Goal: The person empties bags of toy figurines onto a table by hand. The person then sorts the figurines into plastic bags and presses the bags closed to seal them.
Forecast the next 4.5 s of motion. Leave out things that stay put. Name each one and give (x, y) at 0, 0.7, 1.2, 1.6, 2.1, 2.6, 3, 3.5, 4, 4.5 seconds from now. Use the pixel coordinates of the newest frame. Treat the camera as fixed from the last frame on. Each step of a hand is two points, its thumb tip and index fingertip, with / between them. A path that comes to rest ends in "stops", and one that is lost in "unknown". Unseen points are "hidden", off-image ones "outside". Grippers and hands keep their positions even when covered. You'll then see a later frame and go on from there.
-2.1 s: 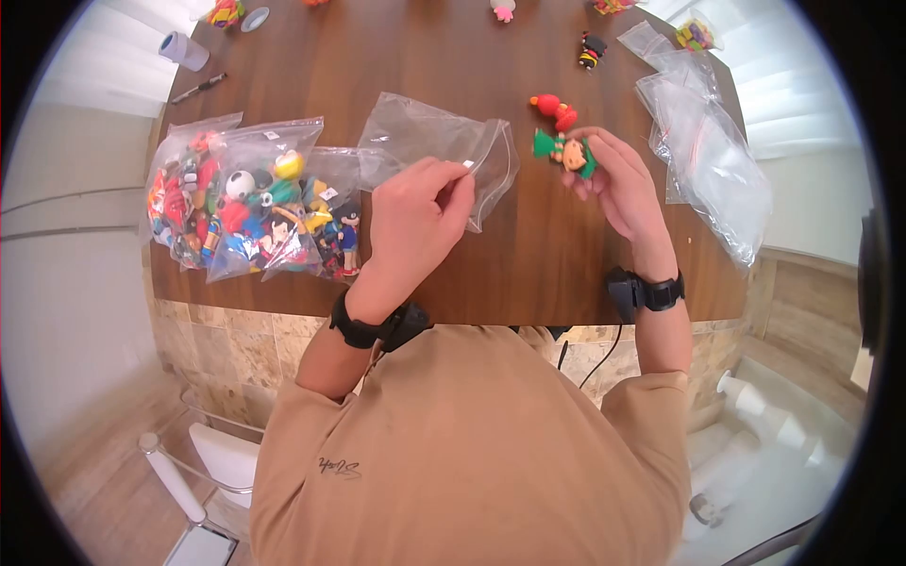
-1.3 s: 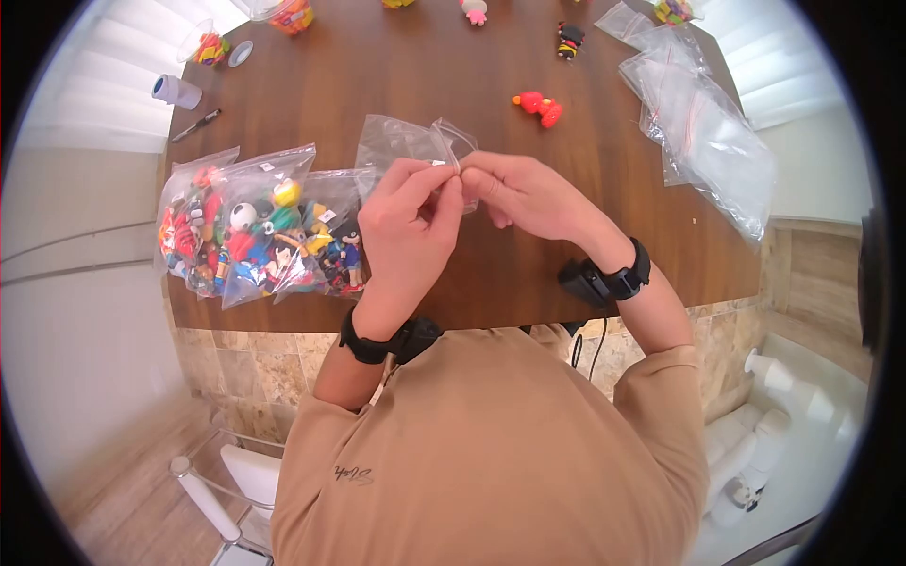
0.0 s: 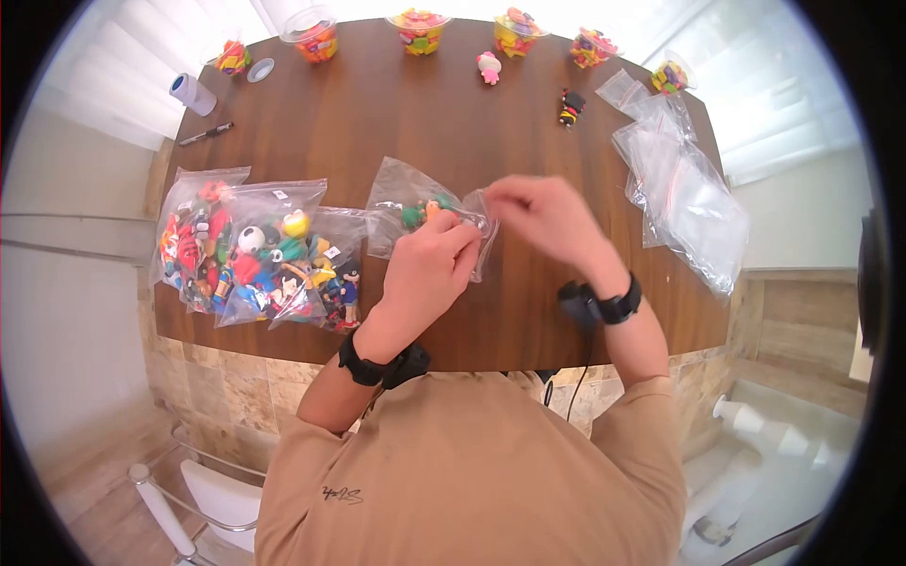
pink and white figurine: (488, 67) (491, 96) (491, 232) (427, 216) stops
black-haired figurine in red and yellow: (571, 108) (571, 108) (571, 108) (571, 108) (563, 103) (518, 203) (497, 234) stops
left hand: (472, 239)/(477, 233) (481, 244)/(481, 241) (476, 222)/(477, 214) (484, 237)/(486, 231) (489, 237)/(488, 235) (475, 219)/(480, 197) (475, 223)/(485, 199) (483, 238)/(487, 203) (486, 245)/(490, 204) (484, 248)/(485, 204)
right hand: (505, 199)/(497, 188) (504, 97)/(499, 91) (503, 223)/(489, 217) (526, 178)/(513, 160) (580, 105)/(568, 95) (537, 216)/(526, 195) (518, 236)/(514, 218) (521, 230)/(497, 203) (519, 237)/(493, 207) (524, 229)/(495, 202)

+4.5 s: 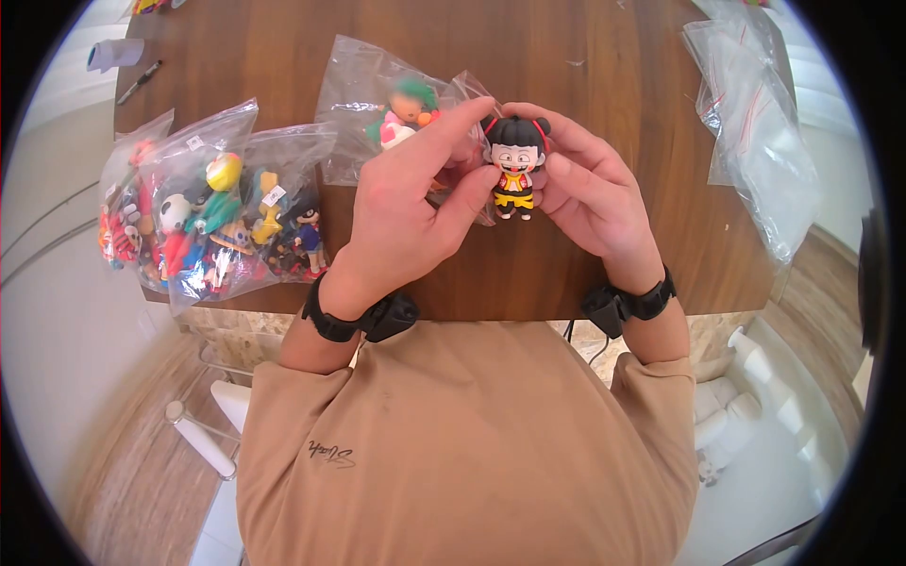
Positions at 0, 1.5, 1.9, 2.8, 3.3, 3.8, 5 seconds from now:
black-haired figurine in red and yellow: (515, 166) (520, 177) (531, 180) (555, 157) (533, 152) (530, 154) (497, 158)
left hand: (487, 178)/(487, 109) (512, 229)/(522, 130) (519, 230)/(527, 152) (502, 199)/(485, 187) (467, 156)/(461, 157) (478, 166)/(477, 167) (475, 184)/(486, 167)
right hand: (554, 156)/(507, 105) (551, 149)/(512, 120) (550, 145)/(521, 111) (587, 133)/(538, 110) (564, 146)/(522, 107) (550, 155)/(517, 111) (512, 169)/(493, 124)

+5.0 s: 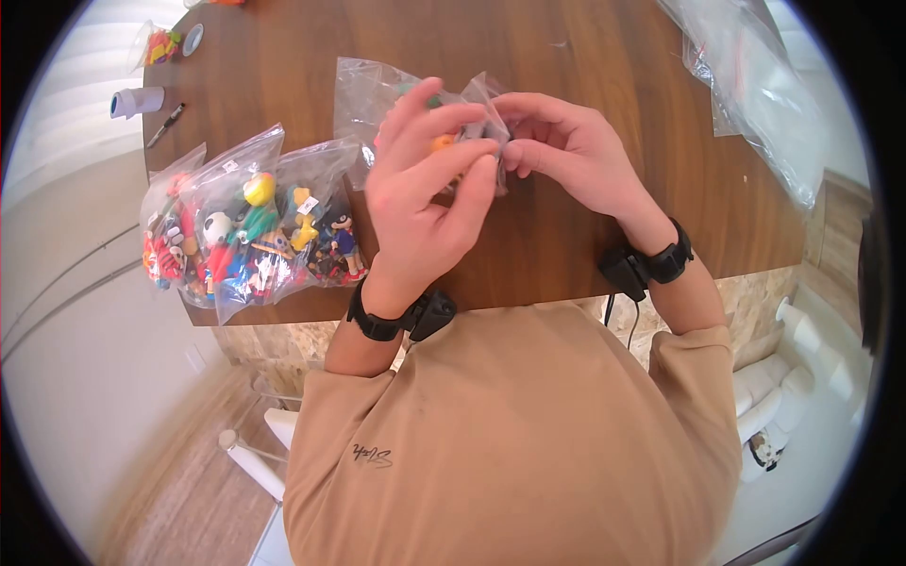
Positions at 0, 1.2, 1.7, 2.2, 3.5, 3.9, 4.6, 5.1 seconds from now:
clear zip bag with white label: (403, 106) (462, 140) (447, 124) (456, 126) (519, 63) (517, 79) (526, 167) (488, 218)
black-haired figurine in red and yellow: (493, 134) (497, 269) stops
left hand: (480, 163)/(485, 145) (489, 84)/(461, 67) (473, 60)/(468, 62) (487, 54)/(482, 54) outside outside (432, 191)/(408, 174) (407, 261)/(376, 261)
right hand: (513, 147)/(489, 111) (519, 161)/(535, 123) (542, 185)/(543, 177) (545, 169)/(545, 161) (606, 43)/(610, 45) (600, 50)/(598, 55) (692, 212)/(700, 196) (650, 229)/(639, 226)

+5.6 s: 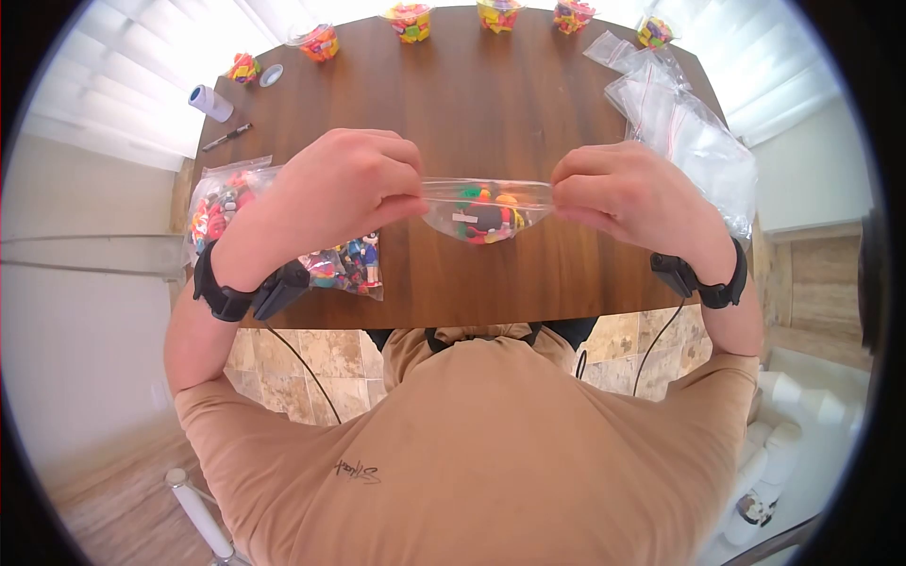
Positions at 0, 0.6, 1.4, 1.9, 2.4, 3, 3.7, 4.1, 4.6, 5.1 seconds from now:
clear zip bag with white label: (484, 209) (482, 210) (521, 221) (522, 224) (529, 222) (540, 221) (534, 221) (529, 217) (539, 222) (540, 227)
left hand: (411, 207)/(401, 196) (406, 198)/(432, 153) (521, 197)/(518, 185) (531, 198)/(522, 187) (536, 191)/(537, 184) (542, 194)/(542, 189) (546, 173)/(549, 161) (536, 155)/(534, 131) (529, 198)/(532, 186) (527, 211)/(530, 198)
right hand: (568, 210)/(579, 199) (557, 196)/(555, 168) (570, 193)/(569, 165) (571, 189)/(567, 167) (550, 194)/(545, 189) (548, 200)/(542, 191) (545, 207)/(543, 201) (547, 208)/(543, 204) (557, 206)/(555, 197) (568, 208)/(566, 199)

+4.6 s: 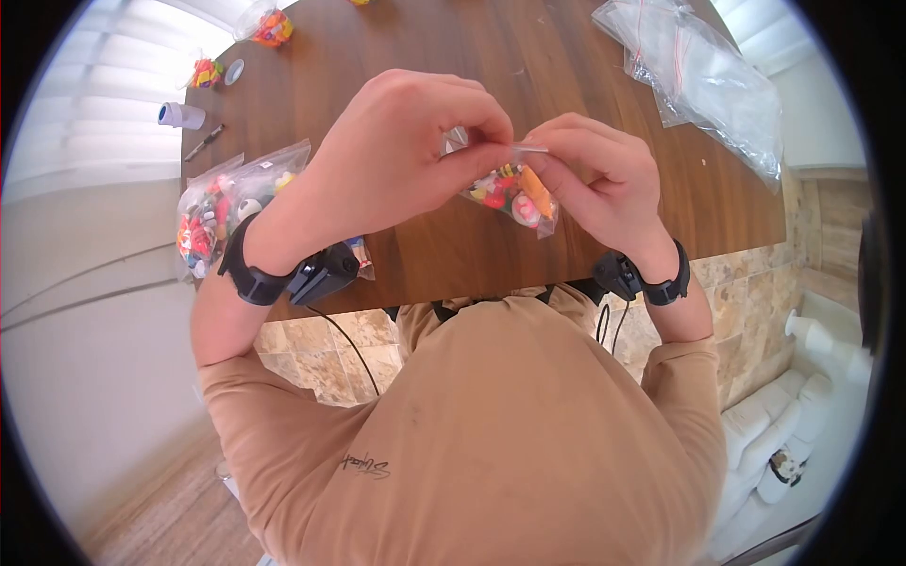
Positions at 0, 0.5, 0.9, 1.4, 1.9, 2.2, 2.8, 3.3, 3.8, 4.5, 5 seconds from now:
clear zip bag with white label: (510, 184) (514, 189) (499, 188) (497, 192) (508, 201) (513, 197) (508, 176) (536, 144) (549, 145) (521, 213) (515, 213)
left hand: (491, 156)/(492, 140) (496, 170)/(497, 154) (477, 174)/(465, 163) (477, 178)/(466, 167) (510, 164)/(509, 157) (514, 158)/(512, 155) (481, 155)/(482, 140) (454, 134)/(453, 125) (474, 134)/(482, 131) (504, 178)/(509, 171) (492, 187)/(499, 177)
right hand: (532, 160)/(527, 149) (546, 160)/(542, 150) (552, 159)/(549, 147) (548, 158)/(545, 149) (538, 151)/(536, 140) (540, 150)/(539, 142) (553, 140)/(554, 134) (616, 122)/(606, 112) (655, 126)/(646, 115) (535, 181)/(538, 169) (532, 184)/(545, 181)

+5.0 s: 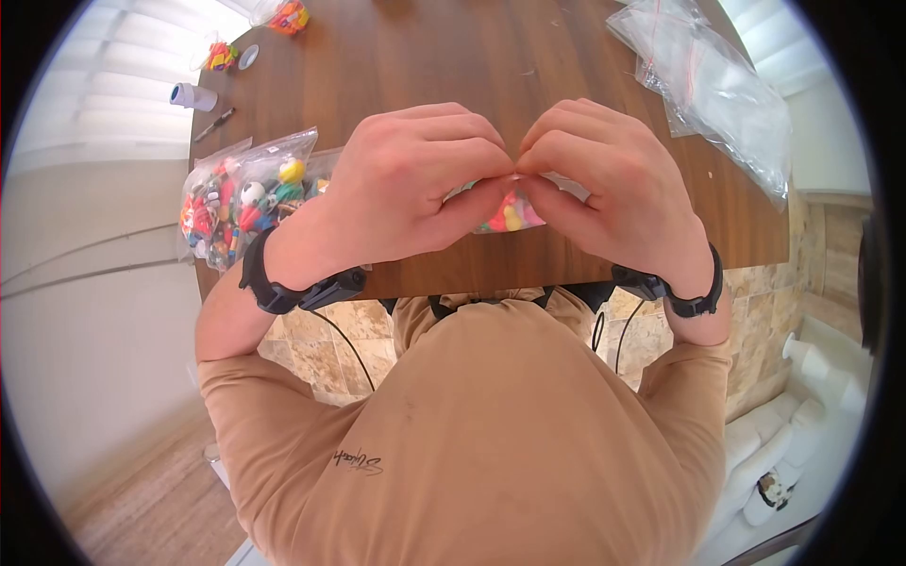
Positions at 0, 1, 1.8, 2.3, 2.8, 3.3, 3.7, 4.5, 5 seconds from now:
clear zip bag with white label: (512, 208) (524, 192) (508, 133) (505, 116) (508, 119) (509, 122) (509, 125) (509, 108) (514, 97)
left hand: (491, 181)/(498, 171) (459, 191)/(463, 185) (511, 119)/(500, 94) (491, 110)/(494, 98) (499, 116)/(496, 99) (499, 120)/(495, 101) (499, 122)/(496, 100) (459, 93)/(476, 89) (523, 142)/(484, 81)
right hand: (531, 180)/(544, 178) (621, 190)/(634, 186) (514, 106)/(491, 97) (503, 99)/(490, 103) (507, 106)/(494, 106) (504, 117)/(491, 111) (502, 119)/(490, 111) (554, 75)/(514, 83) (573, 67)/(518, 66)

